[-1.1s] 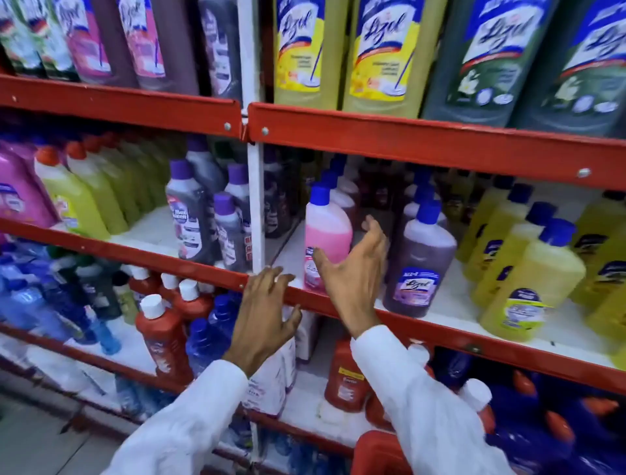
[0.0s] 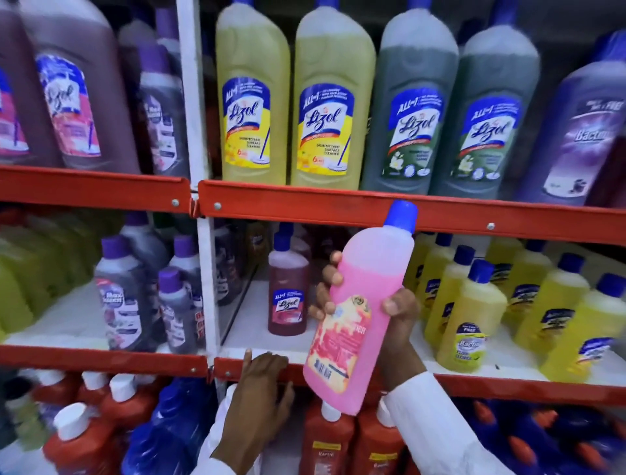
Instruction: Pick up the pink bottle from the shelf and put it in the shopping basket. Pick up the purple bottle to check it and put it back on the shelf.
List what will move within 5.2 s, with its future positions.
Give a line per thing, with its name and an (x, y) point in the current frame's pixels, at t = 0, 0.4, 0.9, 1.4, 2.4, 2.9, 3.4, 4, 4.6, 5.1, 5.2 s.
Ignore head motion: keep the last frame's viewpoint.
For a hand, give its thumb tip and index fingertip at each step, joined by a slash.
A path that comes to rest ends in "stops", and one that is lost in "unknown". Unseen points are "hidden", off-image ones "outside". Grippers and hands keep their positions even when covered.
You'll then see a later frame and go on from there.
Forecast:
pink bottle with blue cap: (358, 311) (336, 282) (354, 312) outside outside outside stops
purple Lizol bottle: (385, 314) (385, 314) (385, 314) (385, 314) (385, 314) (385, 314) (384, 308) (415, 304) (380, 310) (381, 313) (378, 318)
left hand: (293, 384)/(296, 362) (288, 390)/(289, 366) (297, 391)/(292, 360) outside/(421, 466) outside (371, 387)/(369, 371) (335, 394)/(336, 361) (336, 393)/(337, 363) (334, 395)/(338, 361) (345, 393)/(339, 360) (357, 396)/(349, 364)
right hand: (373, 300)/(328, 259) (297, 287)/(357, 248) (314, 319)/(372, 273) outside/(436, 436) outside (406, 369)/(414, 352) (363, 308)/(395, 297) (410, 322)/(398, 284) (355, 308)/(399, 294) (356, 321)/(400, 297) (375, 330)/(411, 301)

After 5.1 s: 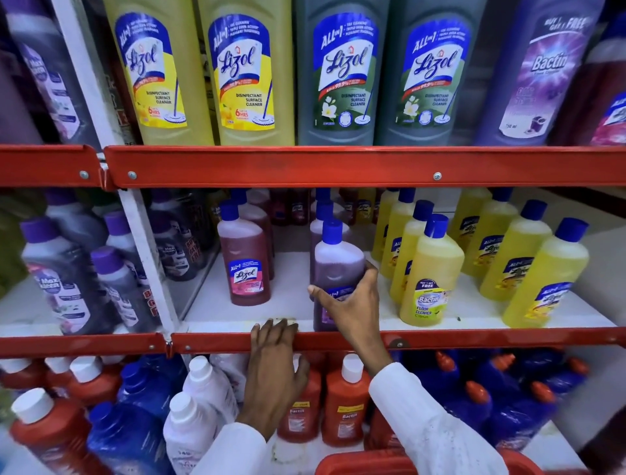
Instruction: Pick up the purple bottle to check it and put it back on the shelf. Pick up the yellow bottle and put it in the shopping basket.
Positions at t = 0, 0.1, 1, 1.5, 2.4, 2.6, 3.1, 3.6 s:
yellow Bactin bottle: (430, 273) (430, 273) (487, 273) (513, 302) outside outside outside hidden
left hand: (304, 356)/(298, 326) (315, 359)/(308, 329) (393, 356)/(393, 327) (468, 382)/(440, 331) outside outside (460, 425)/(475, 400) (483, 352)/(474, 324)
right hand: (310, 287)/(357, 258) (328, 295)/(366, 262) (467, 274)/(456, 259) (470, 311)/(489, 267) outside outside (510, 403)/(506, 392) (514, 282)/(563, 267)

